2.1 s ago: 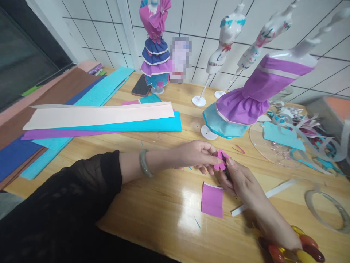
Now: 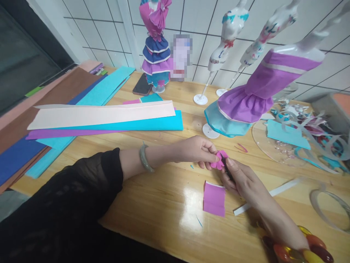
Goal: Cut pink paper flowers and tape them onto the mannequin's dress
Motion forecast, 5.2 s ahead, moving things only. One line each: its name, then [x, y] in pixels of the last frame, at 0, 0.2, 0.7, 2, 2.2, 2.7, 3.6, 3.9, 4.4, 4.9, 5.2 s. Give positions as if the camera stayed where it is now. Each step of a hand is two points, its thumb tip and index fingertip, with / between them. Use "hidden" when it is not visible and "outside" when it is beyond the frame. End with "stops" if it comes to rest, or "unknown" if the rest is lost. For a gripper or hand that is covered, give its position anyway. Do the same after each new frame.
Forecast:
yellow-handled thread snips: [229, 173] [228, 173] [226, 172] [233, 170] [235, 167] [236, 168] [236, 167] [242, 165] stops
pink paper flower: [218, 161] [217, 162] [214, 163] [211, 164] [212, 162] [212, 171] [218, 162] [221, 159] stops
left hand: [222, 161]/[218, 164] [220, 162]/[217, 164] [217, 164]/[213, 166] [215, 162]/[211, 165] [217, 161]/[212, 163] [215, 171]/[213, 172] [219, 164]/[222, 158] [221, 155]/[222, 151] [219, 162]/[221, 152] [221, 155]/[220, 149] [222, 154]/[220, 154]
right hand: [225, 160]/[227, 180] [224, 160]/[225, 179] [220, 162]/[226, 181] [232, 157]/[224, 172] [233, 158]/[234, 173] [220, 164]/[222, 169] [218, 163]/[222, 170] [222, 161]/[229, 167] [227, 156]/[240, 175] [224, 160]/[229, 166] [225, 159]/[229, 166]

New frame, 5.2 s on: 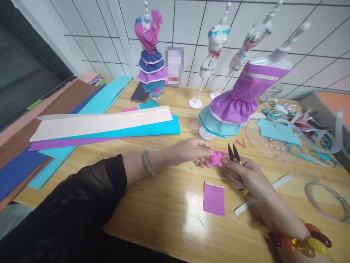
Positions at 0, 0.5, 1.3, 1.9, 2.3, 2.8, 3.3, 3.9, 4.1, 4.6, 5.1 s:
yellow-handled thread snips: [238, 163] [250, 152] [261, 165] stops
pink paper flower: [217, 159] [222, 156] [223, 164] [218, 160] [216, 155] [217, 157] [217, 129] [216, 137] [218, 141] [221, 153] [221, 154]
jagged pink paper offcut: hidden hidden [224, 153] [224, 153] [224, 153] [224, 153] [224, 153] [224, 153] [232, 151] stops
left hand: [218, 154]/[217, 154] [212, 159]/[218, 158] [211, 163]/[223, 165] [222, 160]/[226, 145] [221, 155]/[219, 142] [220, 150]/[218, 152] [215, 130]/[209, 134] [216, 137]/[209, 142] [216, 141]/[209, 146] [222, 153]/[217, 159] [223, 156]/[215, 159]
right hand: [220, 159]/[226, 165] [237, 152]/[241, 152] [226, 164]/[220, 148] [222, 162]/[220, 147] [222, 156]/[216, 151] [220, 158]/[215, 160] [207, 164]/[200, 159] [218, 164]/[210, 163] [229, 155]/[224, 153] [225, 158]/[219, 159] [224, 157]/[222, 165]

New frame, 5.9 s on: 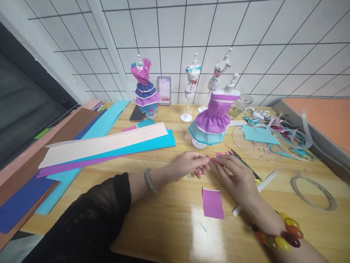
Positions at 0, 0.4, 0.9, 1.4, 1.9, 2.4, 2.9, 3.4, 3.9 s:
left hand: [211, 159]/[210, 168] [211, 162]/[210, 166] [211, 165]/[209, 166] [208, 164]/[207, 167] [211, 165]/[209, 168] [202, 171]/[203, 176] [194, 156]/[192, 163] [204, 166]/[211, 160] [210, 162]/[208, 166]
right hand: [218, 166]/[212, 161] [216, 167]/[209, 162] [214, 169]/[207, 163] [212, 170]/[206, 166] [214, 163]/[211, 165] [221, 158]/[220, 160] [219, 159]/[219, 162] [216, 161]/[214, 165] [218, 157]/[211, 165]

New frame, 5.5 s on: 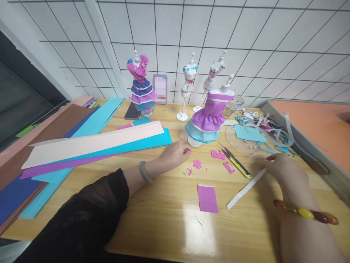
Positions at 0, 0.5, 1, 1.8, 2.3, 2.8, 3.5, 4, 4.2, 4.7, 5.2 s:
yellow-handled thread snips: [237, 163] [237, 163] [237, 163] [237, 163] [237, 163] [237, 163] [237, 163] [238, 159] [251, 167] [232, 187] [227, 187]
roll of white tape with loose tail: hidden hidden [257, 192] [230, 201] [235, 197] [243, 191] [233, 190] [227, 185] stops
left hand: [190, 152]/[189, 156] [186, 150]/[188, 141] [221, 184]/[219, 189] [217, 204]/[224, 198] [218, 209]/[224, 198] [219, 209]/[221, 205] [217, 191]/[215, 190] [213, 182]/[212, 178] [214, 183]/[212, 180] [215, 181]/[213, 180] [216, 177]/[213, 178]

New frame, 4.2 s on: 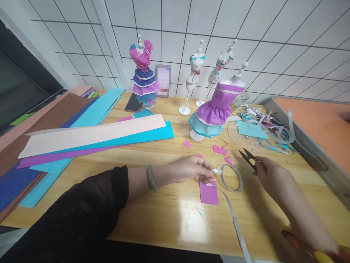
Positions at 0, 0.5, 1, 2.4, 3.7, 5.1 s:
yellow-handled thread snips: [252, 162] [235, 180] [229, 181] [233, 180] hidden [224, 176]
roll of white tape with loose tail: [231, 178] [231, 177] [228, 177] [232, 175] [227, 177] [224, 175]
left hand: [217, 176]/[215, 174] [218, 174]/[216, 174] [219, 170]/[215, 171] [218, 171]/[216, 169] [214, 164]/[209, 167] [215, 175]/[217, 167]
right hand: [255, 164]/[251, 164] [232, 184]/[225, 183] [229, 184]/[220, 180] [217, 179]/[224, 186] unknown

